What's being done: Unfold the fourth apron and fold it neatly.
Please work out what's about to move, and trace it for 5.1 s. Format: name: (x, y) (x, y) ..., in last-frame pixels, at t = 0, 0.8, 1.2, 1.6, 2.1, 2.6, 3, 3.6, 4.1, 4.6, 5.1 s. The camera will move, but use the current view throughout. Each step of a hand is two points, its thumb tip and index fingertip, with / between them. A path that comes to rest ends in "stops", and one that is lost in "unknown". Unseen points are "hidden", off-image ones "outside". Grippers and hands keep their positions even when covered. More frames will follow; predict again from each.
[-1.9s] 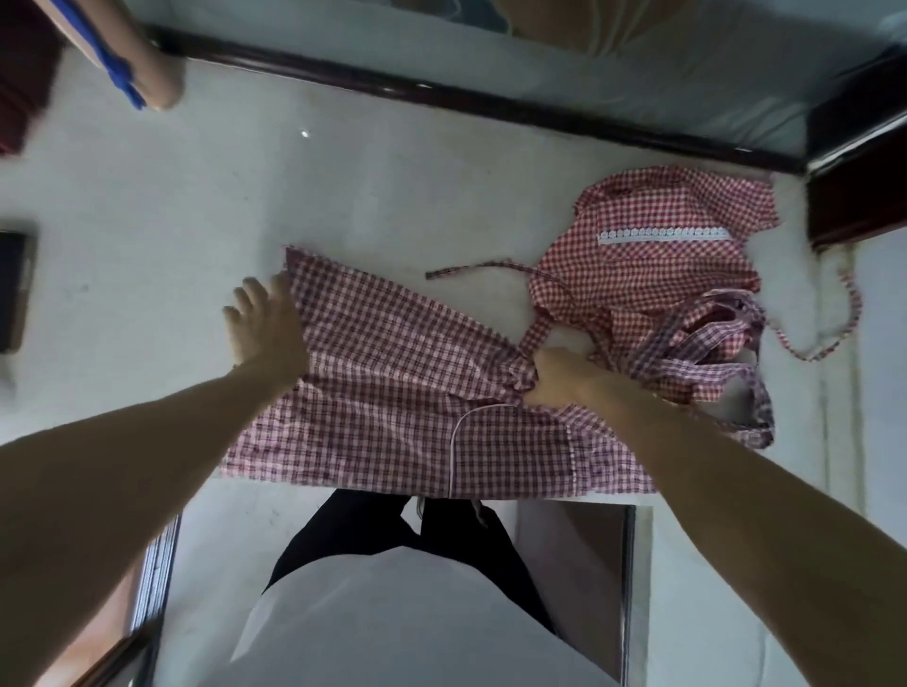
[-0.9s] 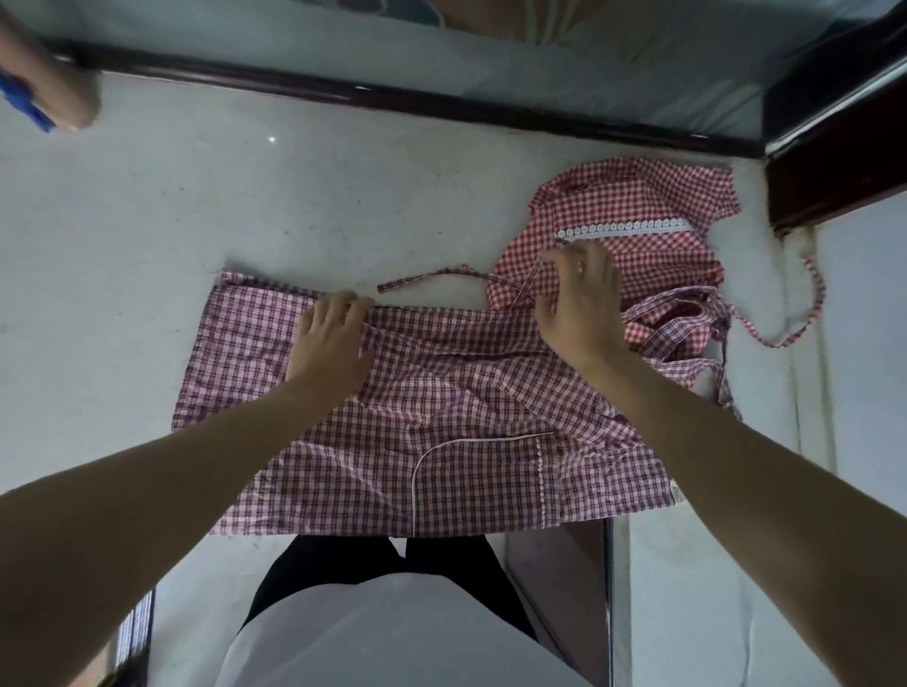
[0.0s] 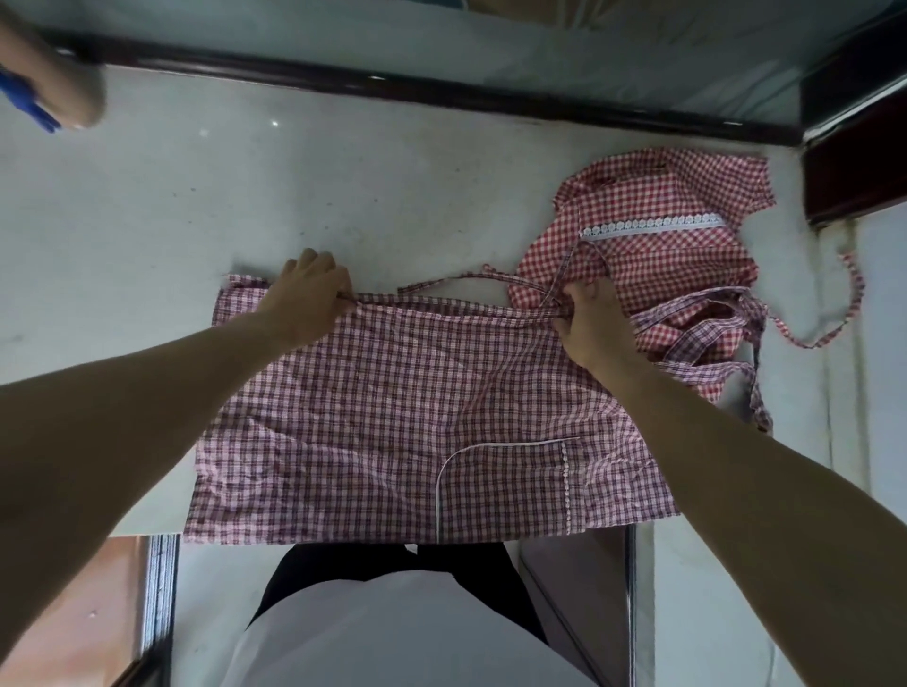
purple plaid apron: (453, 414) (432, 415) (432, 408) (379, 395) (397, 401) (401, 399) (398, 391) (397, 373) (408, 372) (417, 378) (419, 382)
left hand: (352, 301)/(342, 291) (228, 283)/(219, 312) (226, 271)/(221, 313) (131, 267)/(149, 276) (412, 348)/(353, 291) (405, 324)/(378, 266) (394, 273)/(386, 267) (482, 319)/(463, 278) (514, 372)/(488, 287) stops
right hand: (553, 321)/(567, 300) (430, 323)/(443, 308) (449, 289)/(455, 303) (450, 327)/(471, 306) (479, 306)/(482, 296) (490, 306)/(504, 290) (502, 285)/(521, 297) (497, 281)/(517, 290) (624, 275)/(630, 277) (614, 213)/(618, 220) (593, 224)/(611, 244)

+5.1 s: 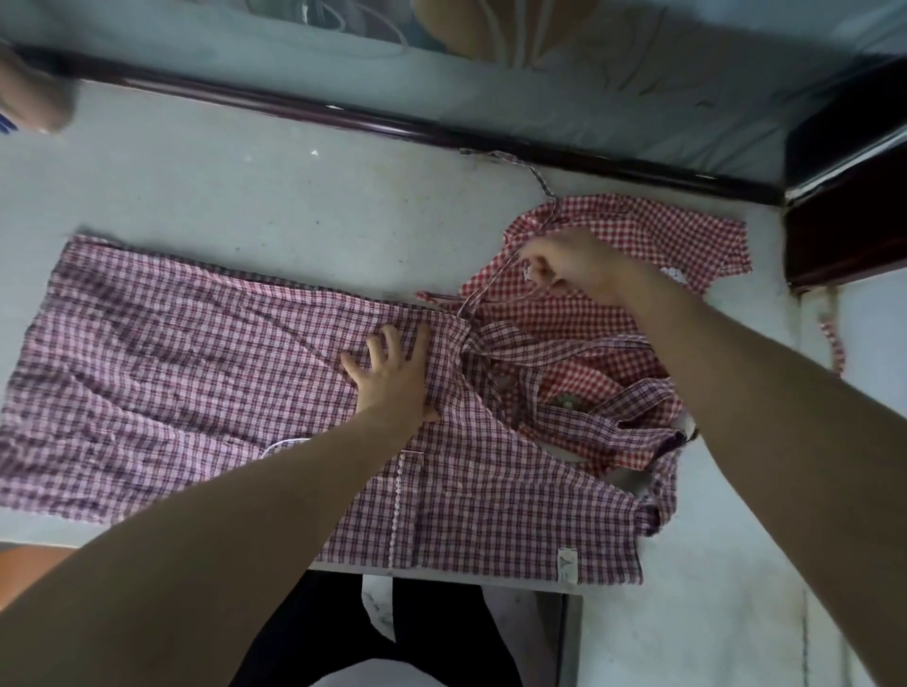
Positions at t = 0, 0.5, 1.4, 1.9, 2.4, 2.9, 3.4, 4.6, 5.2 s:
purple plaid apron: (319, 411) (321, 409) (322, 402) (339, 400) (354, 414) (358, 417) (365, 423) (369, 428) (375, 427)
left hand: (439, 412)/(418, 319) (439, 409)/(428, 315) (440, 413)/(439, 314) (425, 402)/(440, 317) (491, 351)/(474, 323) (494, 449)/(463, 381) (494, 447)/(465, 381) (492, 449)/(466, 382) (489, 459)/(465, 381)
right hand: (520, 263)/(534, 284) (523, 180)/(527, 194) (696, 318)/(711, 310) (745, 368)/(750, 378) (608, 466)/(655, 482) (598, 556)/(601, 524) (641, 547)/(626, 516) (655, 504)/(666, 477) (739, 429)/(743, 418)

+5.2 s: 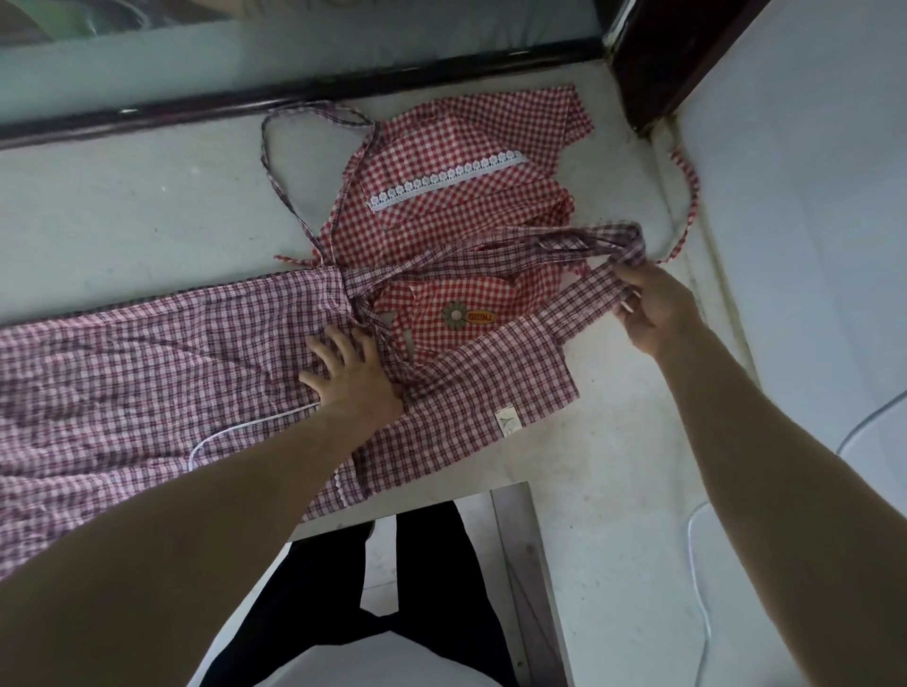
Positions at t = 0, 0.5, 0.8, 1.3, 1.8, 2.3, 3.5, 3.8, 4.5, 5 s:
purple plaid apron: (266, 397) (264, 400) (264, 404) (290, 450) (301, 418) (316, 415) (328, 396) (317, 392) (266, 396) (271, 390)
left hand: (403, 392)/(355, 329) (404, 384)/(371, 334) (465, 415)/(460, 379) (440, 285)/(431, 251) (451, 232)/(451, 232) (508, 266)/(520, 204) (596, 190)/(570, 203) (543, 171)/(540, 170) (378, 269)/(366, 256) (342, 260)/(334, 259)
right hand: (606, 275)/(609, 264) (631, 282)/(626, 278) (525, 363)/(535, 370) (579, 297)/(601, 317) (566, 262)/(578, 241) (608, 236)/(588, 196) (610, 205)/(604, 178) (610, 216)/(599, 168) (550, 187)/(583, 206) (528, 239)/(529, 231)

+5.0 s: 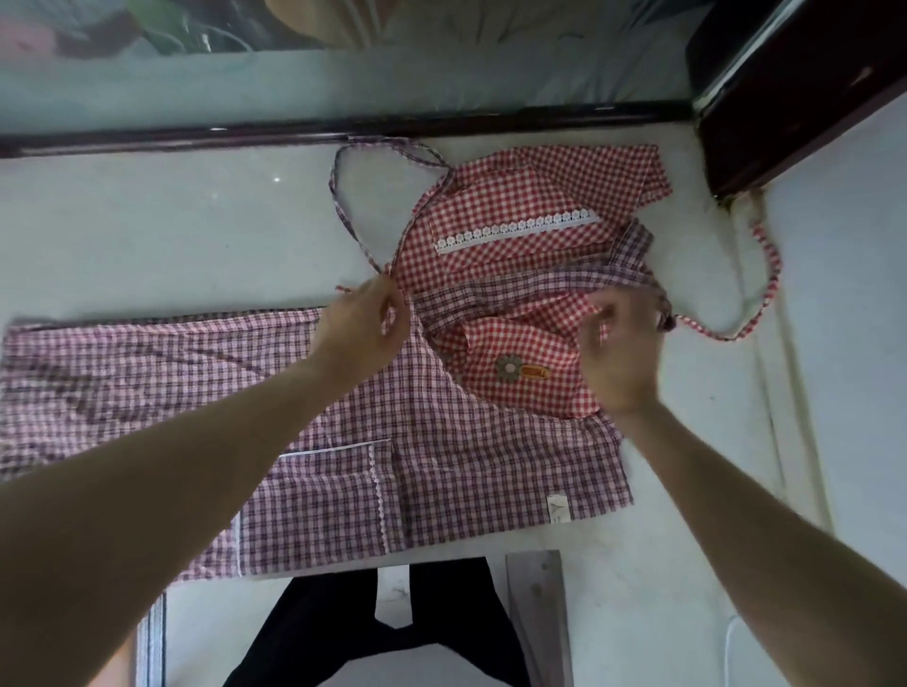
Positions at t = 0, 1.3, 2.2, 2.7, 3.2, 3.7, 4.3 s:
purple plaid apron: (319, 432) (280, 433) (278, 444) (274, 444) (259, 441) (286, 396) (296, 374)
left hand: (404, 308)/(397, 306) (222, 561)/(218, 496) (239, 551)/(211, 522) (149, 539)/(160, 537) (124, 450)/(103, 476) (114, 370)/(116, 376) (120, 342)/(109, 358)
right hand: (595, 310)/(598, 303) (314, 557)/(320, 496) (308, 557)/(329, 503) (404, 538)/(381, 500) (368, 427)/(391, 443) (385, 321)/(397, 337) (392, 304)/(405, 316)

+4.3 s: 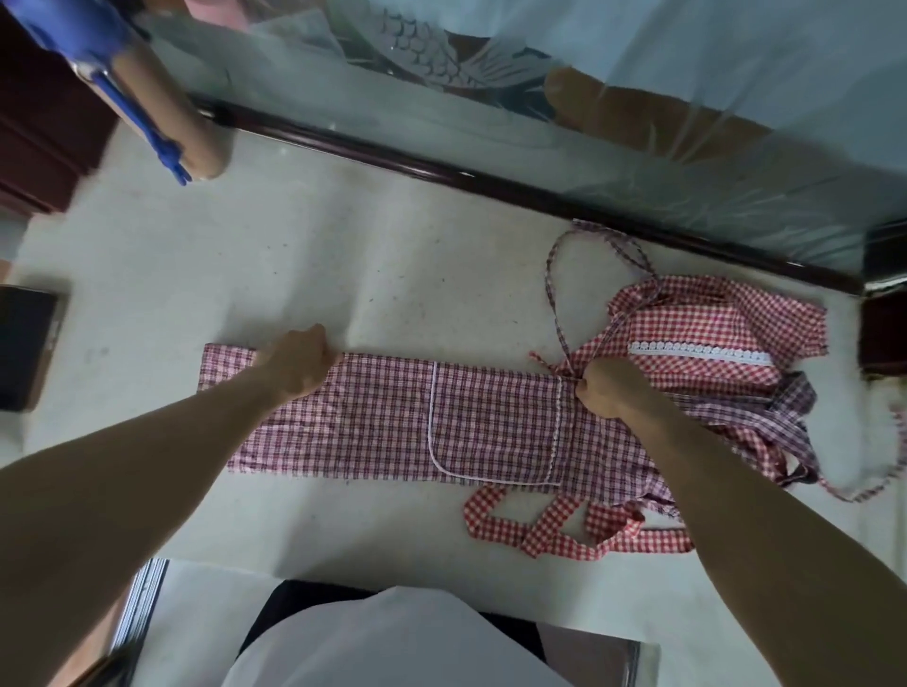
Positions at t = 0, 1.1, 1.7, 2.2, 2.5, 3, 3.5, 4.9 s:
purple plaid apron: (489, 422) (413, 430) (390, 424) (392, 426) (403, 432) (434, 445) (433, 445) (438, 435)
left hand: (337, 343)/(320, 353) (368, 468)/(346, 379) (467, 467)/(457, 390) (461, 472)/(459, 387) (457, 466)/(473, 386) (539, 500)/(497, 401) (544, 497)/(499, 400) (445, 494)/(429, 440)
right hand: (583, 383)/(599, 401) (483, 473)/(492, 427) (631, 462)/(680, 447) (660, 418)/(670, 426) (677, 415)/(690, 455) (745, 534)/(773, 534) (755, 483)/(776, 471) (514, 464)/(521, 421)

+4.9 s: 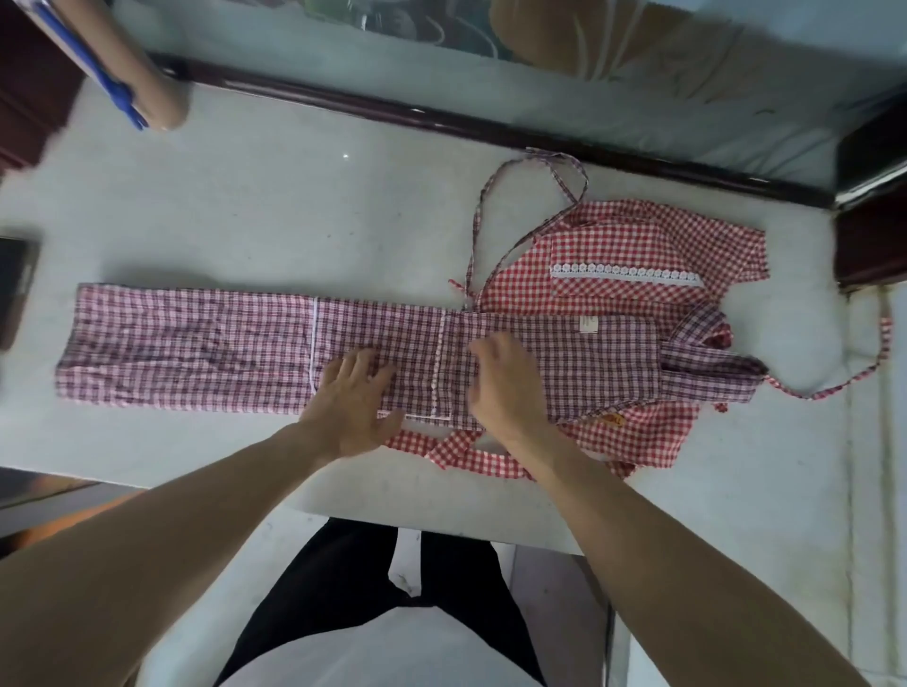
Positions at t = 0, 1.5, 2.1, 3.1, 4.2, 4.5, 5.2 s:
purple plaid apron: (397, 357) (338, 417) outside (346, 415) (375, 374) (367, 363) (377, 374)
left hand: (405, 411)/(391, 367) (146, 362)/(160, 352) outside/(28, 675) (250, 362)/(223, 347) (186, 249)/(170, 261) (174, 328)/(170, 332) (248, 329)/(267, 274)
right hand: (474, 382)/(479, 340) (611, 476)/(618, 453) outside (537, 446)/(556, 438) (371, 338)/(402, 321) (375, 322)/(407, 322) (408, 394)/(435, 348)

